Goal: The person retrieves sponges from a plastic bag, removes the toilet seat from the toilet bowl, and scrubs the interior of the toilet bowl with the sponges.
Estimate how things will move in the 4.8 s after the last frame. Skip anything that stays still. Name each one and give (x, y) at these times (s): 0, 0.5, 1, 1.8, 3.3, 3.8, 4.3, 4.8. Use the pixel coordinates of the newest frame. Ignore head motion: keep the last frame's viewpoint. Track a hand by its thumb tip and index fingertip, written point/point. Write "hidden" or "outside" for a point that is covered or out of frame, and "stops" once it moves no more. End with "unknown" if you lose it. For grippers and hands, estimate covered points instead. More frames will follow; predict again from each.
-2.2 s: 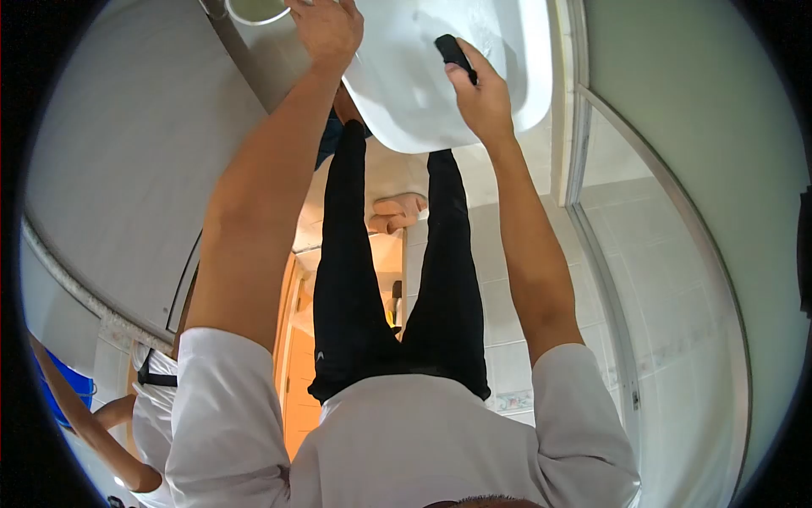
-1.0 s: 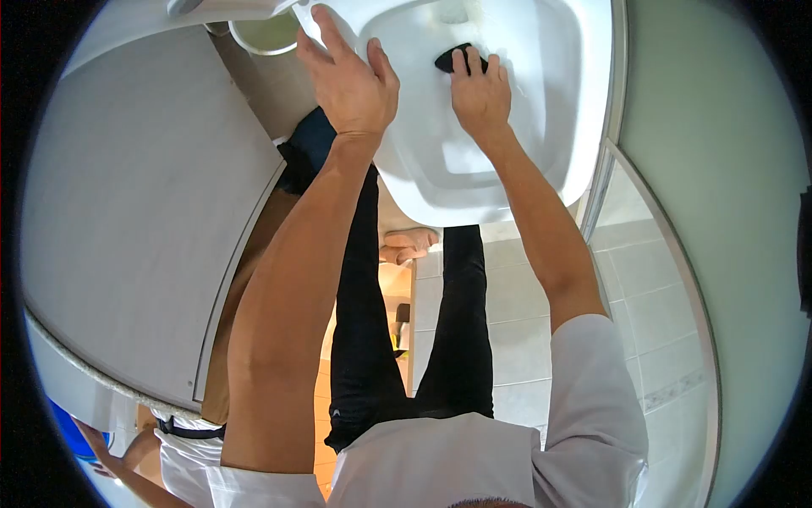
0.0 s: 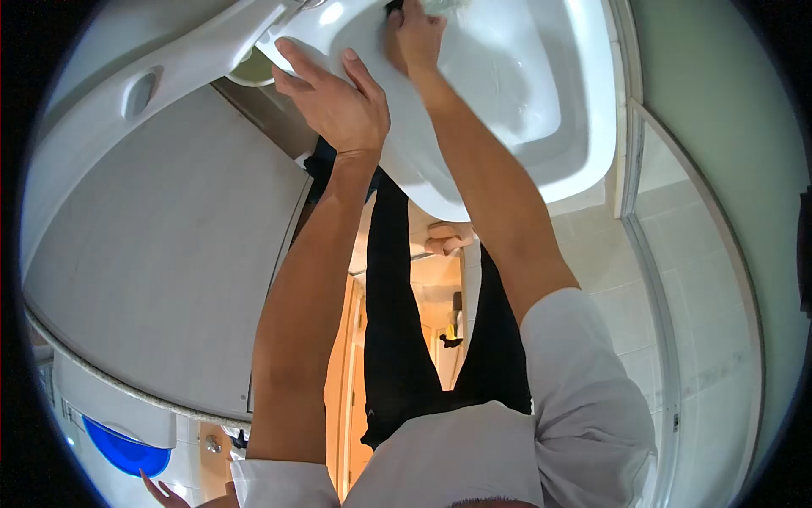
black scouring pad: (395, 9) (389, 17) (409, 16) (439, 15) hidden (398, 9) outside outside
right hand: (390, 11)/outside (385, 24)/(401, 4) (396, 13)/(409, 0) (454, 21)/(444, 2) (427, 26)/(430, 4) outside outside outside

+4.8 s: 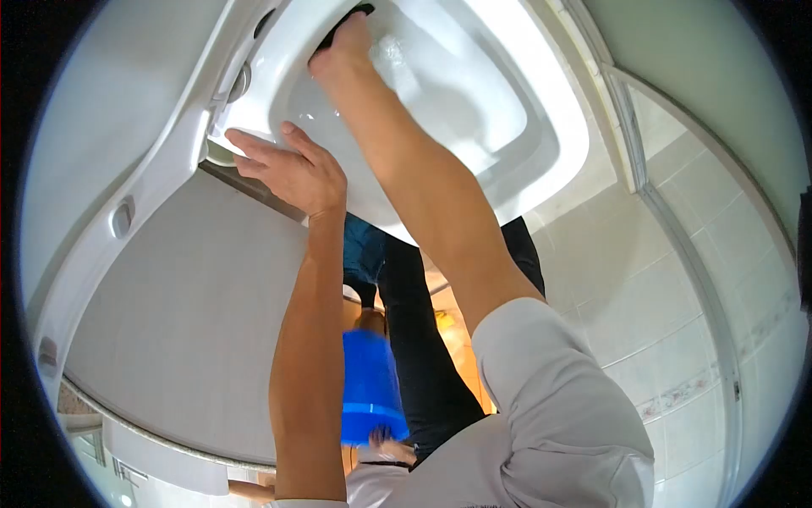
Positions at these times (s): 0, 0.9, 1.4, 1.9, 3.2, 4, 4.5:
black scouring pad: (344, 27) (332, 46) (318, 80) (352, 66) (372, 35) (355, 46) (344, 53)
right hand: (368, 1)/outside (342, 13)/(328, 16) (323, 34)/(324, 31) (352, 76)/(348, 51) (380, 49)/(374, 37) (319, 67)/(326, 50) (335, 58)/(346, 46)

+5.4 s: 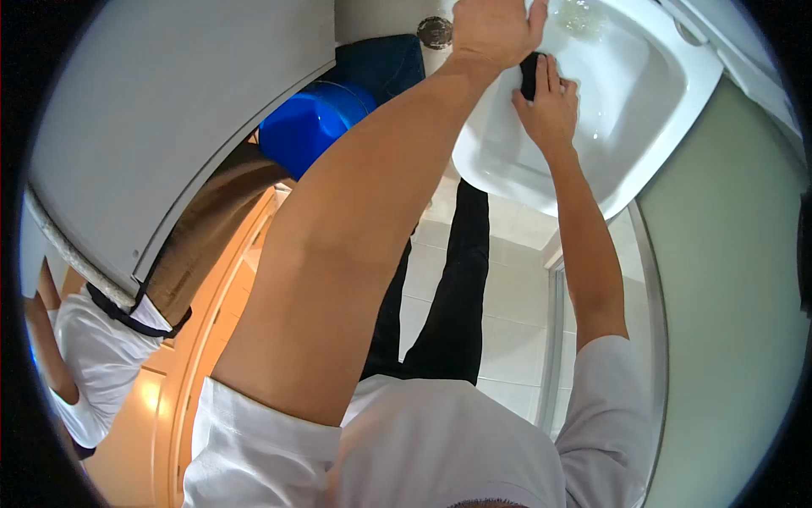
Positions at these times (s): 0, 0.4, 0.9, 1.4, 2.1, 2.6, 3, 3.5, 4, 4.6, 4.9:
black scouring pad: (532, 75) (589, 56) (594, 24) (608, 32) (554, 4) outside outside (544, 1) (584, 67) (616, 42) (620, 21)
left hand: outside outside outside outside outside outside outside outside outside (616, 61)/(597, 34) (626, 37)/(594, 7)
right hand: (518, 89)/(542, 55) (579, 66)/(582, 44) (596, 38)/(591, 26) (604, 47)/(596, 30) (539, 19)/(548, 6) outside outside outside (593, 88)/(575, 57) (642, 87)/(638, 72) (645, 87)/(638, 72)

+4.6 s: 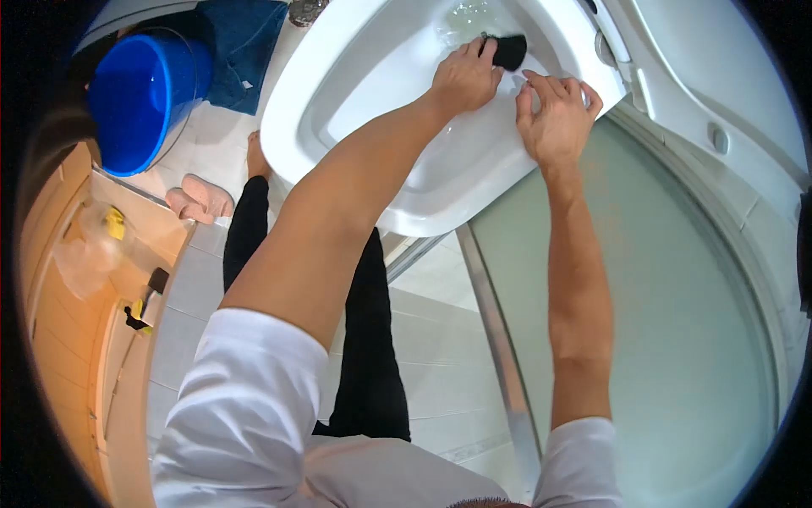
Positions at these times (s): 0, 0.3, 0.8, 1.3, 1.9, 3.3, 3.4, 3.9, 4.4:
black scouring pad: (505, 51) (516, 38) (498, 35) (493, 29) (477, 51) (495, 40) (514, 67) (503, 50) (475, 84)
left hand: (497, 68)/(487, 41) (517, 52)/(495, 20) (507, 43)/(487, 24) (500, 36)/(480, 25) (484, 67)/(476, 41) (509, 49)/(493, 36) (526, 63)/(504, 35) (522, 55)/(498, 27) (463, 45)/(494, 59)

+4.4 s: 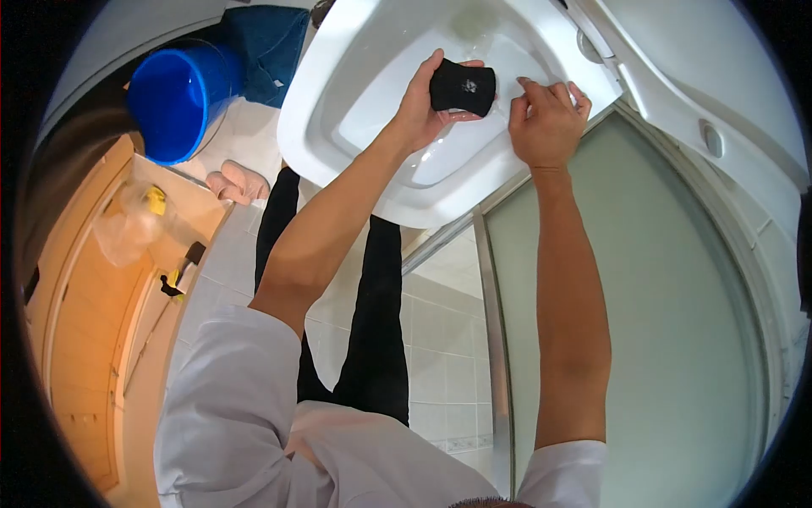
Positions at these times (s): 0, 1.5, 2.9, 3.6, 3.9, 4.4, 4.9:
black scouring pad: (463, 88) (394, 119) hidden hidden hidden hidden hidden
yellow and green sponge: (156, 199) (156, 199) (156, 199) (161, 196) (163, 195) (166, 193) (138, 242)
left hand: (448, 52)/(483, 62) (360, 225)/(360, 210) (140, 223)/(141, 219) (155, 204)/(155, 203) (155, 202)/(151, 199) (169, 197)/(172, 196) (137, 241)/(142, 237)
right hand: (523, 93)/(521, 80) (435, 183)/(442, 162) (107, 256)/(105, 251) (127, 220)/(128, 212) (129, 214)/(131, 206) (129, 218)/(133, 209) (116, 236)/(118, 228)

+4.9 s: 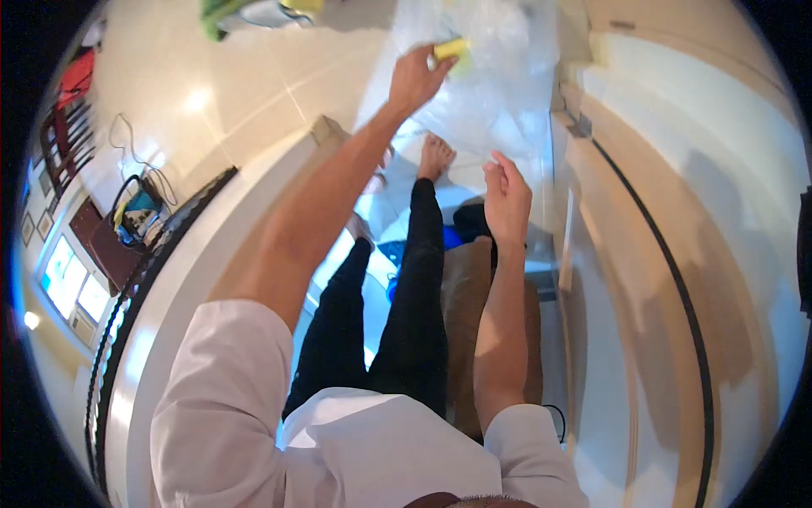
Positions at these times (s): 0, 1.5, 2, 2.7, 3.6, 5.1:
black scouring pad: hidden (341, 317) (341, 317) (341, 317) (368, 314) (353, 316)
yellow and green sponge: (449, 50) (215, 389) (240, 394) (325, 373) hidden (399, 377)
left hand: (454, 56)/(445, 57) (299, 349)/(306, 343) (320, 359)/(323, 353) (329, 372)/(341, 367) (394, 376)/(405, 381) (392, 374)/(403, 374)
right hand: (488, 162)/(493, 150) (208, 380)/(215, 373) (241, 393)/(242, 386) (317, 376)/(320, 368) (375, 341)/(376, 342) (365, 345)/(372, 347)

